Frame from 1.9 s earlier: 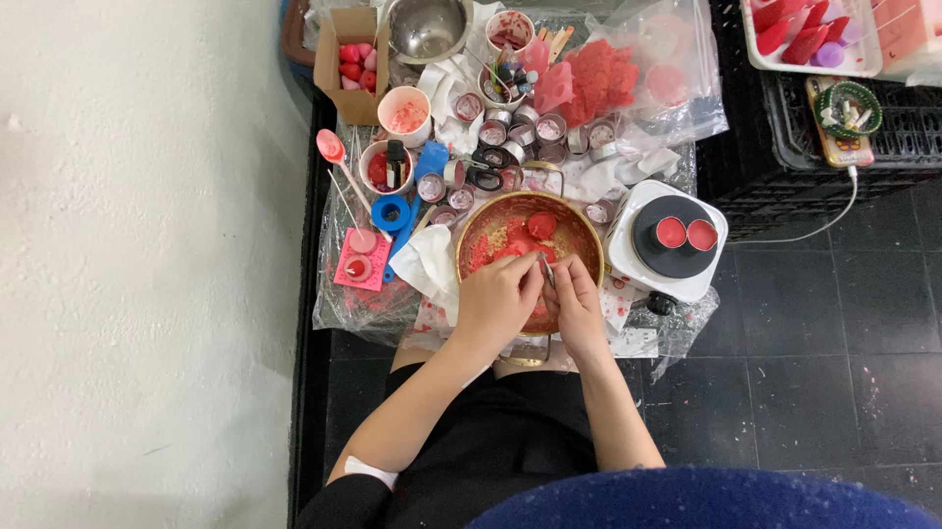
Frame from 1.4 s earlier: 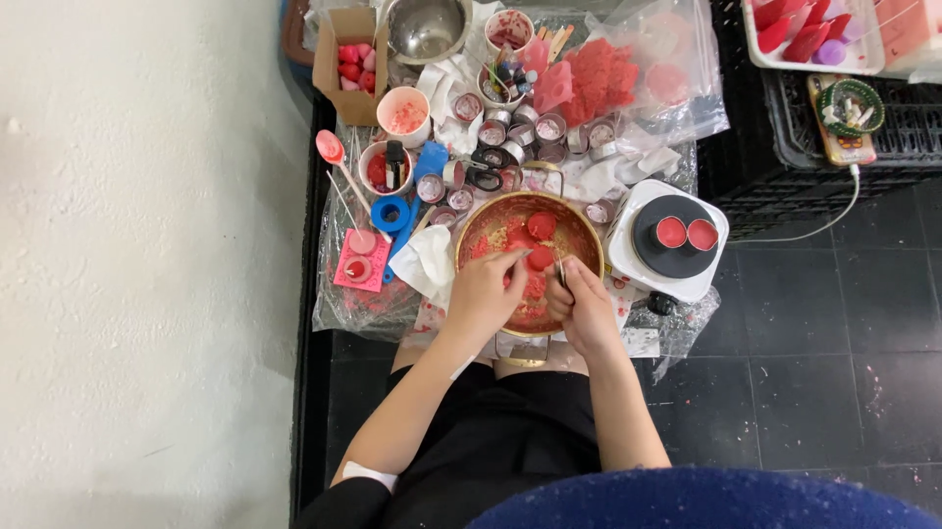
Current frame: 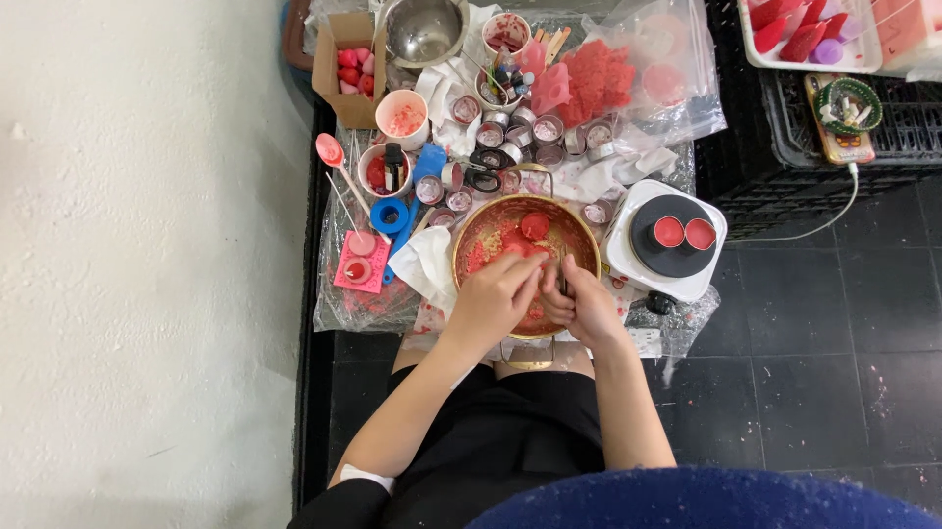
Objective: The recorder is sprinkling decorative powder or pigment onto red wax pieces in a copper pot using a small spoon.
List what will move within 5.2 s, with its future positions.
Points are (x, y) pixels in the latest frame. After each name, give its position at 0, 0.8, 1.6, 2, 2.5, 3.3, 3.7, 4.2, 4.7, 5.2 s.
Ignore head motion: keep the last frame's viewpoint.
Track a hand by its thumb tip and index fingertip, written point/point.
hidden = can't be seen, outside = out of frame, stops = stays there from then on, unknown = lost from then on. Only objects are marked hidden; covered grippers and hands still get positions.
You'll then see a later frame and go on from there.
metal tweezers: (562, 273) (561, 276) (557, 275) (561, 274) (556, 275) (568, 265) (561, 266) (568, 261) (692, 249) (679, 251)
thin stick: hidden hidden hidden hidden hidden (535, 262) (516, 264) hidden hidden hidden
left hand: (536, 274)/(543, 254) (533, 272)/(542, 252) (524, 266)/(530, 238) (538, 283)/(542, 254) (526, 269)/(526, 239) (528, 278)/(527, 265) (507, 273)/(509, 260) (509, 288)/(525, 263) (521, 295)/(535, 273) (520, 296)/(532, 275)
right hand: (573, 255)/(550, 287) (566, 261)/(557, 280) (562, 264)/(556, 284) (562, 268)/(560, 283) (558, 263)/(555, 281) (545, 267)/(541, 263) (542, 265)/(543, 265) (556, 266)/(572, 251) (683, 253)/(697, 244) (678, 255)/(682, 246)

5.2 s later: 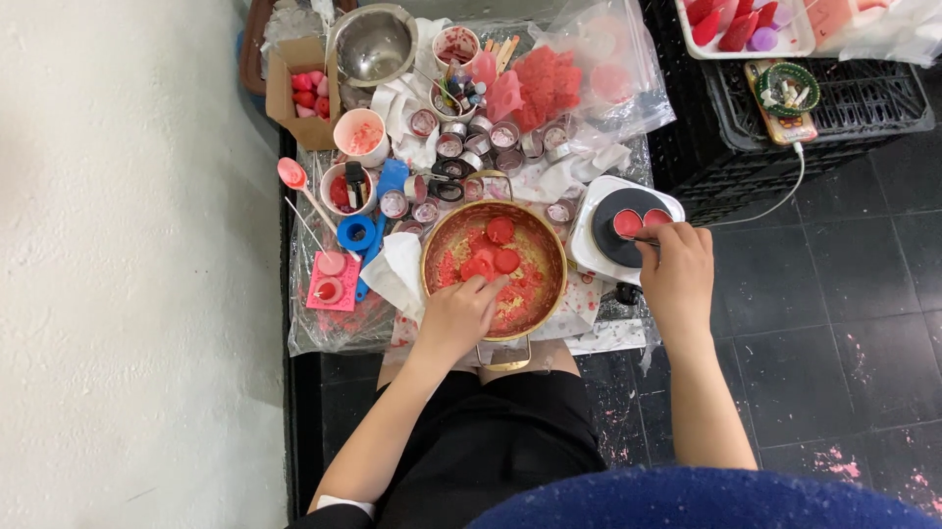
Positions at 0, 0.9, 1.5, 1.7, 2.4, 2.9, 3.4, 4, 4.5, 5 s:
metal tweezers: (642, 240) (642, 238) (644, 242) (644, 244) (642, 245) (557, 258) (508, 268) (520, 247) stops
aluminium tealight cup: (627, 223) (627, 223) (627, 227) (627, 227) (626, 229) (535, 246) (483, 269) (493, 233) (498, 236) (505, 234)
left hand: (494, 299)/(504, 278) (493, 300)/(503, 278) (494, 301)/(504, 278) (494, 301)/(503, 279) (493, 301)/(503, 279) (457, 282)/(463, 256) (447, 280)/(450, 259) (438, 275)/(435, 268) (415, 263)/(414, 269) (418, 270)/(417, 269)
right hand: (641, 244)/(645, 235) (641, 241)/(648, 234) (644, 246)/(648, 239) (642, 246)/(646, 239) (644, 246)/(644, 240) (562, 259)/(563, 249) (510, 271)/(509, 274) (525, 244)/(521, 257) (531, 250)/(520, 259) (535, 252)/(525, 265)

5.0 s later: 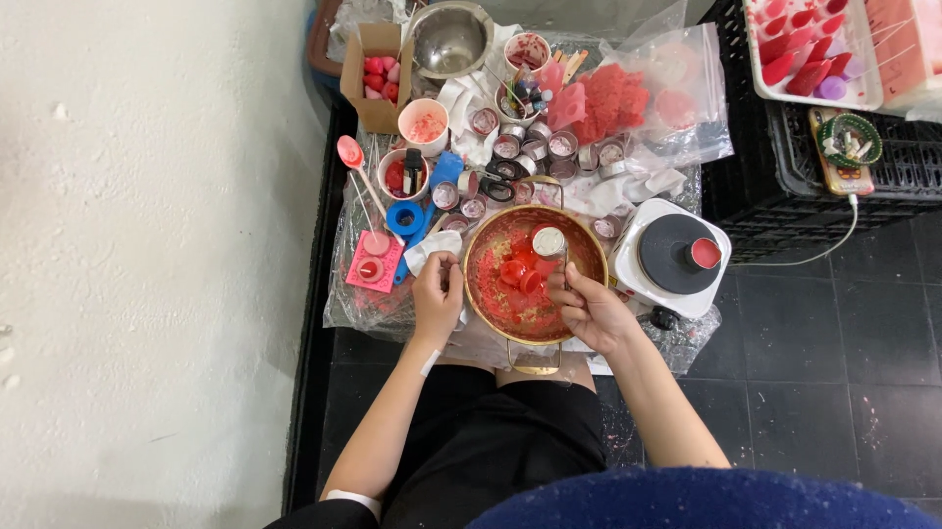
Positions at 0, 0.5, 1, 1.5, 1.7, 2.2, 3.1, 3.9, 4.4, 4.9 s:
metal tweezers: (565, 262) (579, 257) (592, 255) (587, 256) (586, 253) (584, 258) (578, 262) (570, 258) stops
aluminium tealight cup: (549, 242) (563, 238) (579, 232) (575, 234) (573, 232) (572, 234) (565, 235) (557, 231) stops
left hand: (456, 265)/(455, 264) (453, 267)/(451, 258) (454, 261)/(447, 254) (459, 265)/(459, 258) (507, 279)/(502, 274) (531, 274)/(511, 259) (524, 265)/(497, 257) (525, 261)/(501, 252) (519, 260)/(499, 256) (514, 265)/(495, 262)
right hand: (573, 264)/(561, 276) (586, 263)/(572, 272) (599, 257)/(588, 266) (594, 258)/(585, 267) (591, 257)/(583, 267) (591, 260)/(582, 270) (584, 263)/(573, 271) (575, 259)/(569, 266) stops

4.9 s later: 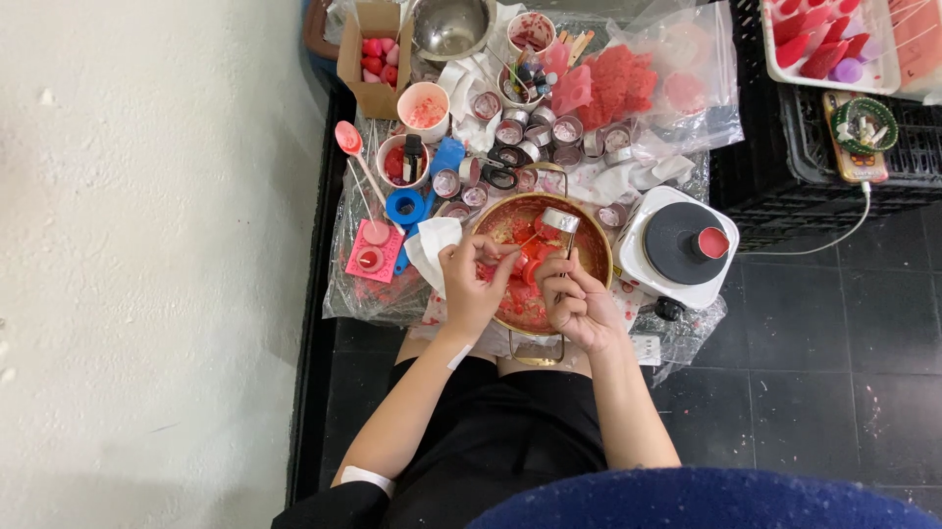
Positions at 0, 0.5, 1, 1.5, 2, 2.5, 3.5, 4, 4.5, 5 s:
thin stick: (527, 242) (535, 246) (531, 241) (528, 240) (536, 242) (527, 247) (513, 259) (534, 247) (526, 238) (540, 243)

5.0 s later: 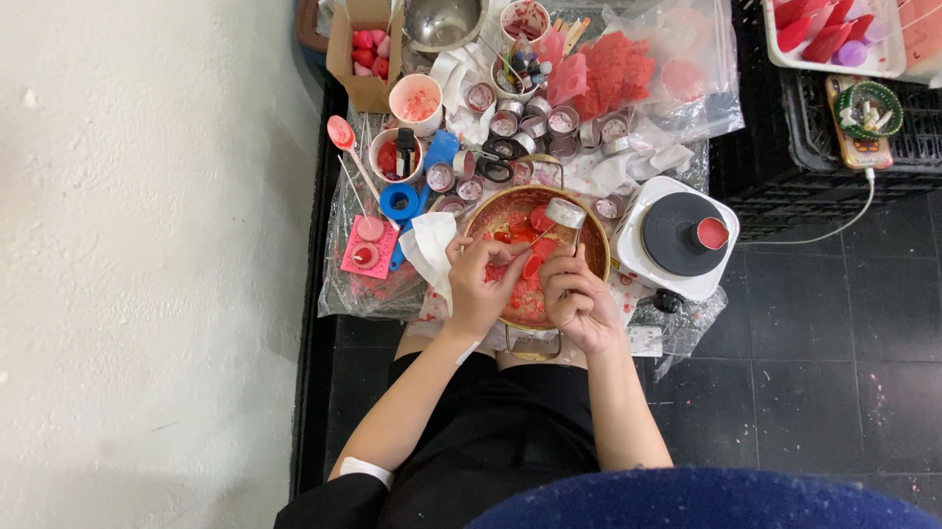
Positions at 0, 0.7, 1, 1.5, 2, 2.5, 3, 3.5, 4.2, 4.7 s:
metal tweezers: (575, 242) (577, 239) (562, 212) (556, 243) (558, 251) stops
thin stick: (540, 237) (510, 252) (508, 248) (494, 249) (512, 241) (515, 238) (517, 243) (517, 246) (518, 237) (522, 255)
aluminium tealight cup: (565, 213) (565, 211) (541, 193) (538, 224) (537, 232) stops
left hand: (526, 253)/(508, 258) (498, 259)/(481, 268) (496, 261)/(478, 266) (480, 259)/(462, 264) (492, 252)/(497, 237) (488, 249)/(502, 237) (491, 256)/(508, 245) (490, 256)/(503, 247) (490, 248)/(507, 237) (496, 259)/(508, 255)
right hand: (583, 245)/(577, 251) (590, 237)/(579, 243) (568, 220)/(565, 223) (567, 247)/(575, 241) (567, 253)/(574, 245) stops

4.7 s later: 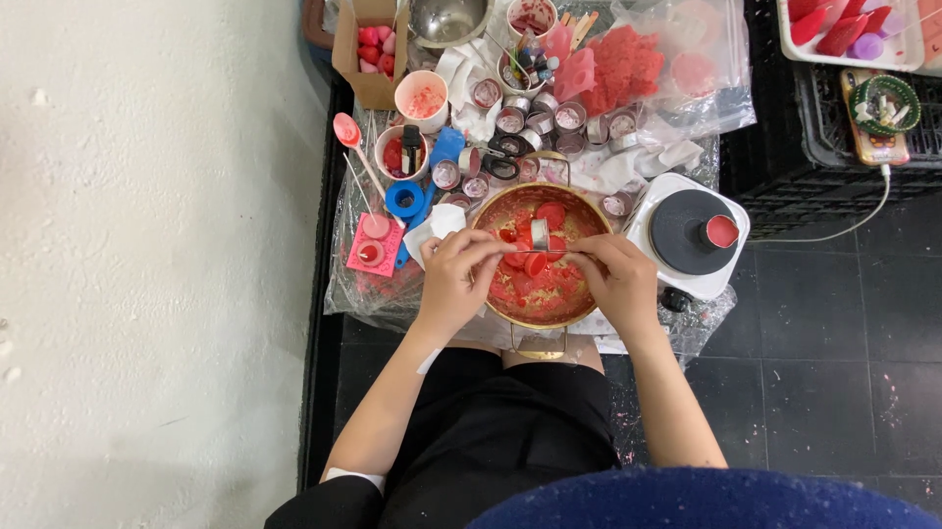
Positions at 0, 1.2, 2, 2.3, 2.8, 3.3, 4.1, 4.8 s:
metal tweezers: (561, 251) (558, 256) (556, 268) stops
thin stick: (524, 251) (443, 253) (513, 243) (513, 243) (513, 248) (495, 249) (443, 254) (509, 248)
aluminium tealight cup: (540, 234) (539, 235) (534, 253) stops
left hand: (498, 256)/(510, 251) (416, 267)/(426, 254) (495, 254)/(501, 244) (495, 254)/(499, 245) (493, 258)/(497, 248) (474, 261)/(478, 251) (423, 264)/(426, 256) (481, 272)/(500, 246)
right hand: (569, 256)/(575, 245) (565, 261)/(569, 252) (562, 272)/(567, 264) stops

